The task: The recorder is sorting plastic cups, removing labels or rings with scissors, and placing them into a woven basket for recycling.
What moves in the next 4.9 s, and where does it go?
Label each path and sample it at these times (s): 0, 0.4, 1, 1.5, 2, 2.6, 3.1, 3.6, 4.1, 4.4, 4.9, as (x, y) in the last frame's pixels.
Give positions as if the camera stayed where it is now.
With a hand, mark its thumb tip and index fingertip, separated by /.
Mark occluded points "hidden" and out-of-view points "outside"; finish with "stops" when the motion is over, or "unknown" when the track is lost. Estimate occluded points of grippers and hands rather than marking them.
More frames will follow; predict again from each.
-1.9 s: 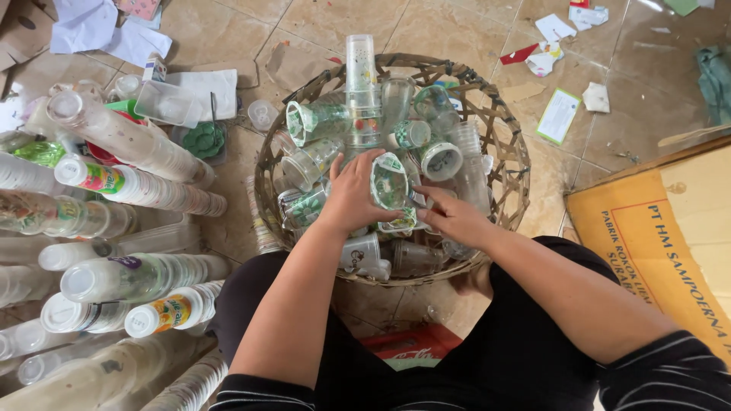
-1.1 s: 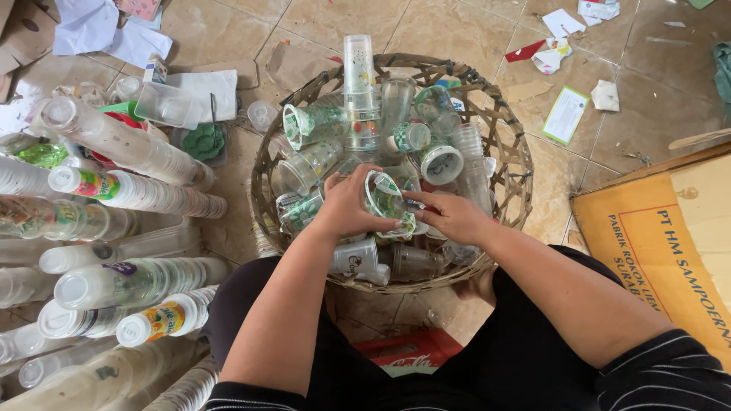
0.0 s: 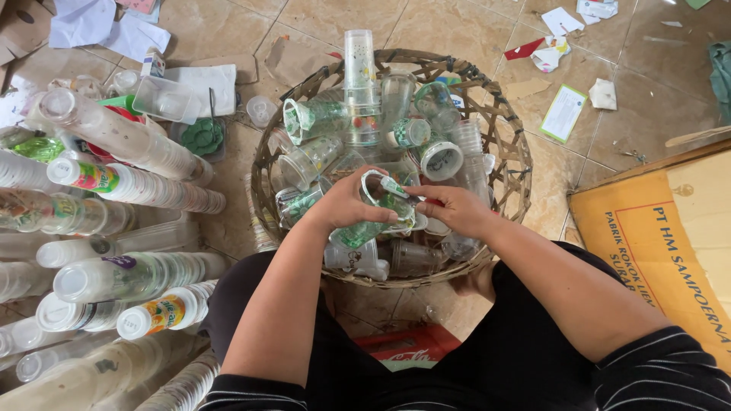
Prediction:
clear plastic cup with green print: (371, 210) (388, 183) (384, 184) (384, 192) (382, 192) (387, 184) (385, 188) (382, 188) (382, 220) (402, 218) (404, 210)
red-handled cutter: (425, 199) (422, 191) (421, 194) (425, 198) (428, 197) (424, 195) (418, 199) (420, 198) (434, 198) (450, 212) (460, 207)
left hand: (397, 219)/(387, 177) (406, 219)/(376, 141) (398, 214)/(377, 151) (400, 217)/(382, 160) (394, 213)/(379, 161) (400, 207)/(377, 146) (400, 214)/(380, 158) (397, 213)/(373, 159) (401, 180)/(371, 187) (407, 166)/(399, 196) (425, 162)/(400, 178)
right hand: (419, 206)/(408, 192) (423, 197)/(414, 182) (424, 203)/(413, 183) (424, 206)/(412, 185) (428, 202)/(415, 184) (423, 200)/(411, 182) (418, 207)/(409, 189) (423, 200)/(414, 192) (430, 189)/(424, 187) (441, 177)/(432, 178) (447, 171)/(436, 171)

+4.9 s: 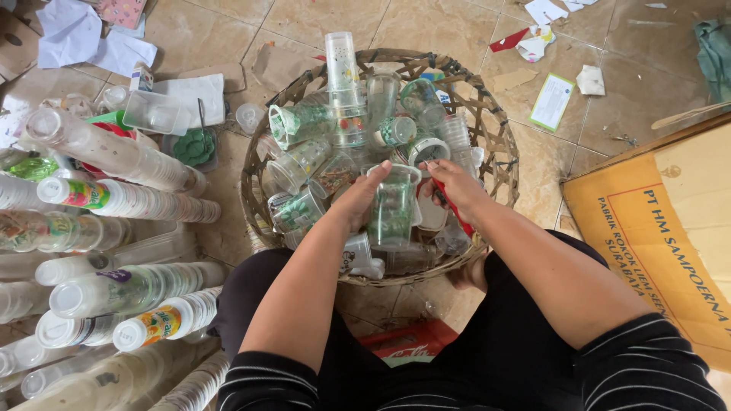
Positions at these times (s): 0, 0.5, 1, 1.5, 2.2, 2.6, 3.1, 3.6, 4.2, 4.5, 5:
clear plastic cup with green print: (392, 205) (380, 161) (369, 155) (364, 155) (379, 186) (376, 188) (364, 167) stops
red-handled cutter: (448, 200) (445, 195) (422, 179) (413, 178) (408, 178) (411, 177) (408, 177) (408, 177) (413, 175) (413, 174) (418, 182)
left hand: (408, 156)/(388, 175) (404, 191)/(361, 127) (401, 185)/(342, 127) (401, 181)/(339, 132) (392, 175)/(350, 154) (388, 170)/(351, 152) (392, 177)/(337, 147) (394, 181)/(339, 152) (394, 182)/(345, 149) stops
right hand: (433, 165)/(423, 166) (434, 172)/(418, 151) (422, 182)/(412, 152) (416, 185)/(409, 152) (412, 184)/(407, 147) (410, 183)/(402, 150) (407, 181)/(402, 147) (412, 177)/(402, 146) (417, 172)/(402, 144) stops

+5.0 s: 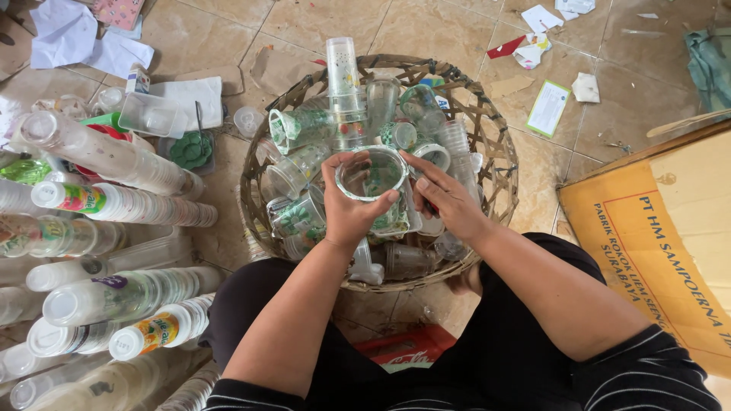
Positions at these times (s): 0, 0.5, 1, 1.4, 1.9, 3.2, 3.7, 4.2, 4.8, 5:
red-handled cutter: (423, 192) (435, 200) (417, 184) stops
left hand: (398, 194)/(348, 157) (402, 203)/(350, 155) (401, 197)/(345, 140) (399, 196)/(343, 143) (400, 200)/(348, 144) (397, 202)/(351, 138) (393, 199)/(345, 140) (398, 191)/(341, 140) (396, 187)/(345, 140) (399, 195)/(353, 142)

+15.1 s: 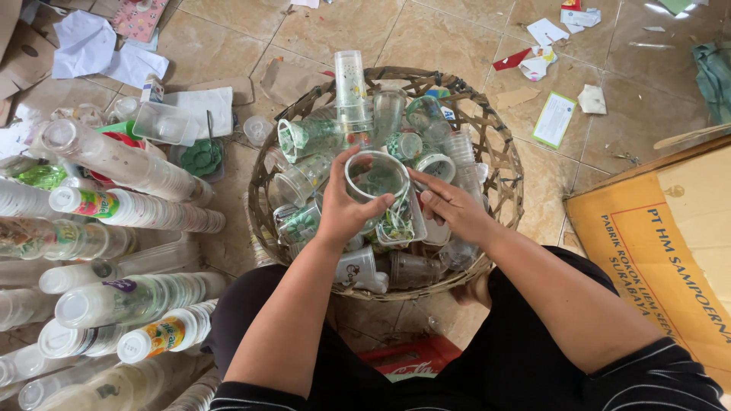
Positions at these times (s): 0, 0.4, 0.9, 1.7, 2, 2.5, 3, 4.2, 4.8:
clear plastic cup with green print: (377, 180) (380, 182) (373, 178) (380, 181) (380, 181) (375, 178) (377, 181) (372, 174) (362, 167)
red-handled cutter: (420, 192) (420, 189) (416, 188) (419, 185) (419, 185) (417, 186) (419, 188) (413, 178) (414, 174)
left hand: (397, 200)/(359, 148) (401, 204)/(365, 150) (397, 199)/(354, 148) (403, 204)/(362, 153) (400, 202)/(361, 155) (399, 200)/(356, 148) (398, 200)/(358, 153) (396, 194)/(352, 146) (386, 185)/(341, 144)

